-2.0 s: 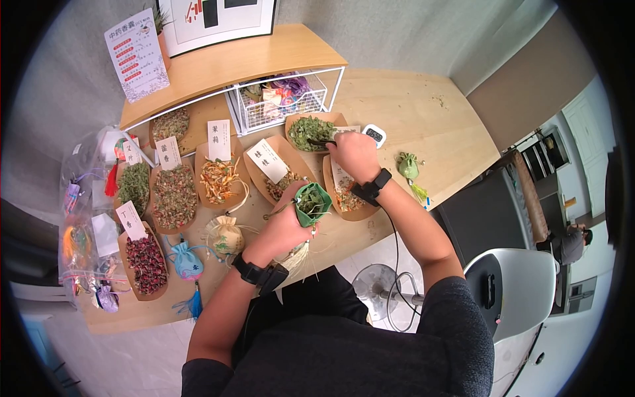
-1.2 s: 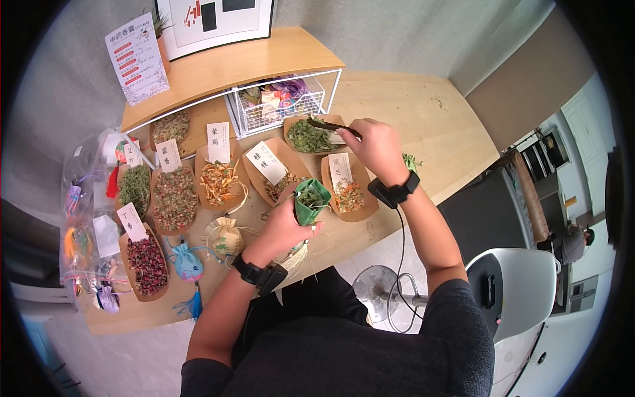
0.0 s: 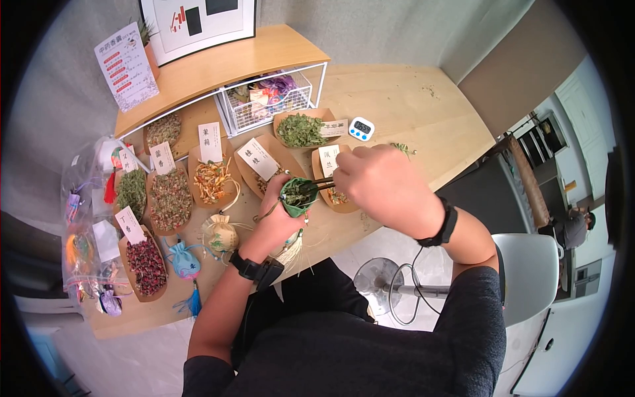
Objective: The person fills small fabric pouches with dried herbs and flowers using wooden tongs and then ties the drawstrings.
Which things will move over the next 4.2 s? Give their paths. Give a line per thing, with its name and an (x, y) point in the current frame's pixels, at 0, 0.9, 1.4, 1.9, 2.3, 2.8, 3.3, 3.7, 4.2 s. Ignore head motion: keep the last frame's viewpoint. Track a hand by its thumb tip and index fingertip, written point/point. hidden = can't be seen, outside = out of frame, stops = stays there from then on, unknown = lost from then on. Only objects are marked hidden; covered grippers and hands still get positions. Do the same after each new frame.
dark wooden tongs: (325, 183) (325, 187) (334, 126) (314, 124) (315, 119) (305, 123) (314, 127) (303, 128) (317, 123)
right hand: (355, 186)/(357, 181) (354, 190)/(358, 185) (346, 127)/(353, 130) (323, 124)/(333, 126) (322, 117)/(331, 121) (314, 122)/(323, 120) (323, 123)/(333, 130) (310, 127)/(323, 130) (318, 123)/(331, 126)

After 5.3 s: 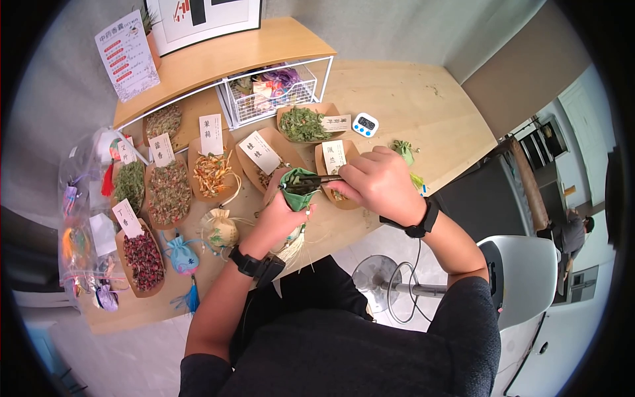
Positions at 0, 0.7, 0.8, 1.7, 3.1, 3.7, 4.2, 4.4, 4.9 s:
dark wooden tongs: (325, 180) (335, 124) (326, 125) (308, 128) (328, 185) (334, 126) (313, 129) (316, 130) (328, 118)
right hand: (338, 188)/(352, 178) (344, 132)/(355, 130) (335, 131)/(345, 129) (315, 131)/(324, 133) (345, 192)/(351, 180) (347, 124)/(357, 131) (323, 130)/(335, 134) (322, 132)/(334, 135) (330, 122)/(340, 125)

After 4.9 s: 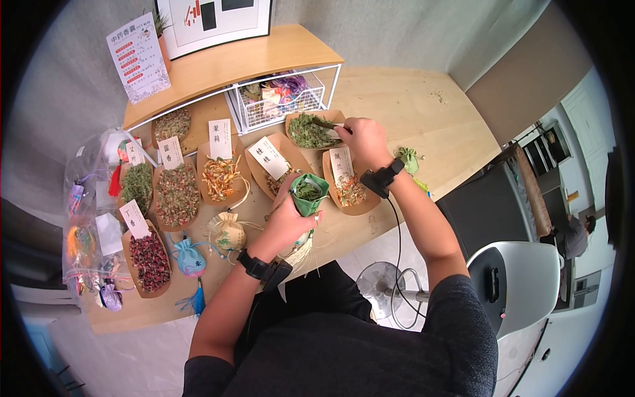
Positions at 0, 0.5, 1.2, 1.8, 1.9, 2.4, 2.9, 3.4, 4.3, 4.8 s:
dark wooden tongs: (335, 125) (339, 174) (346, 124) (320, 118) (316, 118) (327, 119) (317, 130) (322, 125) (336, 188) (346, 136)
right hand: (337, 130)/(347, 132) (352, 182)/(362, 177) (355, 127)/(366, 131) (330, 119)/(339, 123) (325, 120)/(336, 123) (338, 118)/(349, 123) (324, 130)/(339, 133) (328, 129)/(342, 132) (350, 196)/(365, 190) (358, 137)/(370, 143)

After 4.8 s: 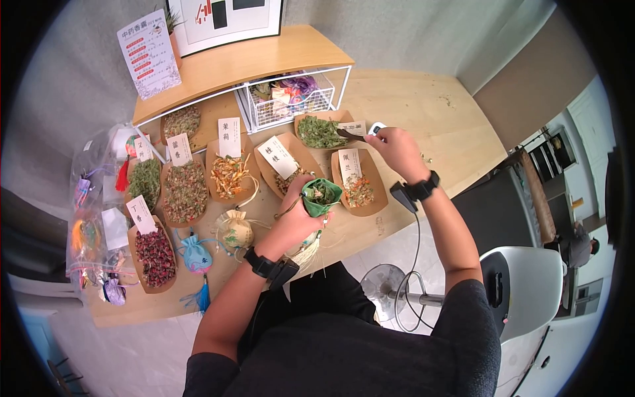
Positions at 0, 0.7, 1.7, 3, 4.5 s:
dark wooden tongs: (355, 137) (332, 140) (345, 157) (349, 185) (325, 130)
right hand: (367, 139)/(379, 145) (338, 144)/(349, 147) (356, 167)/(371, 165) (370, 192)/(383, 184) (335, 136)/(337, 140)

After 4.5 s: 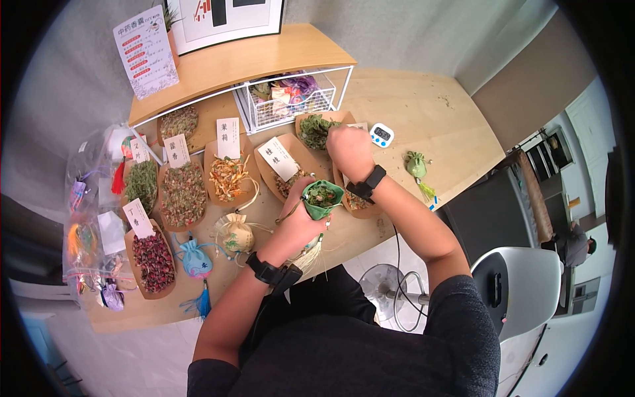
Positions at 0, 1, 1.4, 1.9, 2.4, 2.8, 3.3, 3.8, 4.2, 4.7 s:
dark wooden tongs: (326, 131) (326, 126) (354, 123) (339, 130) (330, 143) (329, 141) (331, 132) (346, 124) (359, 166) (360, 188)
right hand: (336, 138)/(338, 142) (345, 124)/(338, 124) (365, 125)/(362, 120) (354, 129)/(355, 126) (341, 150)/(348, 151) (337, 147)/(342, 142) (340, 136)/(343, 135) (357, 131)/(362, 130) (372, 176)/(376, 170) (387, 194)/(388, 183)

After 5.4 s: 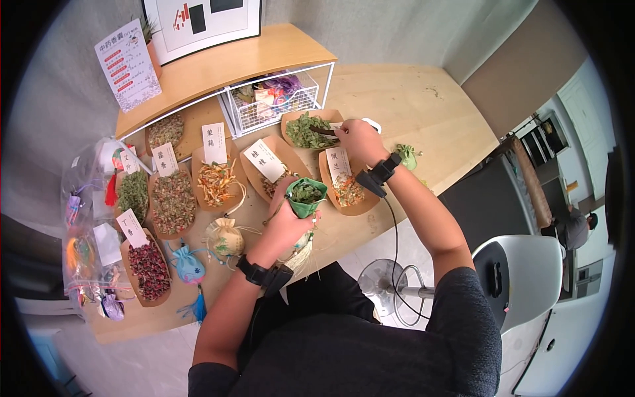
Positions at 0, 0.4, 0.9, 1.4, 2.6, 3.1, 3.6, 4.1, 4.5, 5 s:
green fabric drawstring pouch: (306, 198) (306, 198) (306, 197) (305, 197) (265, 187) (255, 263) (249, 259) (249, 268) (246, 267) (283, 231)
dark wooden tongs: (325, 131) (320, 135) (331, 123) (338, 181) (386, 174) (388, 179) stops
left hand: (319, 213)/(301, 181) (318, 213)/(306, 188) (318, 212)/(302, 182) (318, 213)/(302, 183) (286, 205)/(284, 183) (275, 277)/(257, 239) (223, 269)/(227, 252) (210, 279)/(228, 296) (200, 277)/(220, 292) (235, 275)/(233, 266)
right hand: (337, 131)/(343, 135) (327, 138)/(332, 138) (338, 129)/(343, 129) (354, 192)/(361, 185) (394, 188)/(400, 183) (279, 263)/(275, 250) (272, 244)/(275, 242) (297, 237)/(295, 239) (286, 246)/(288, 239) (274, 247)/(269, 217)

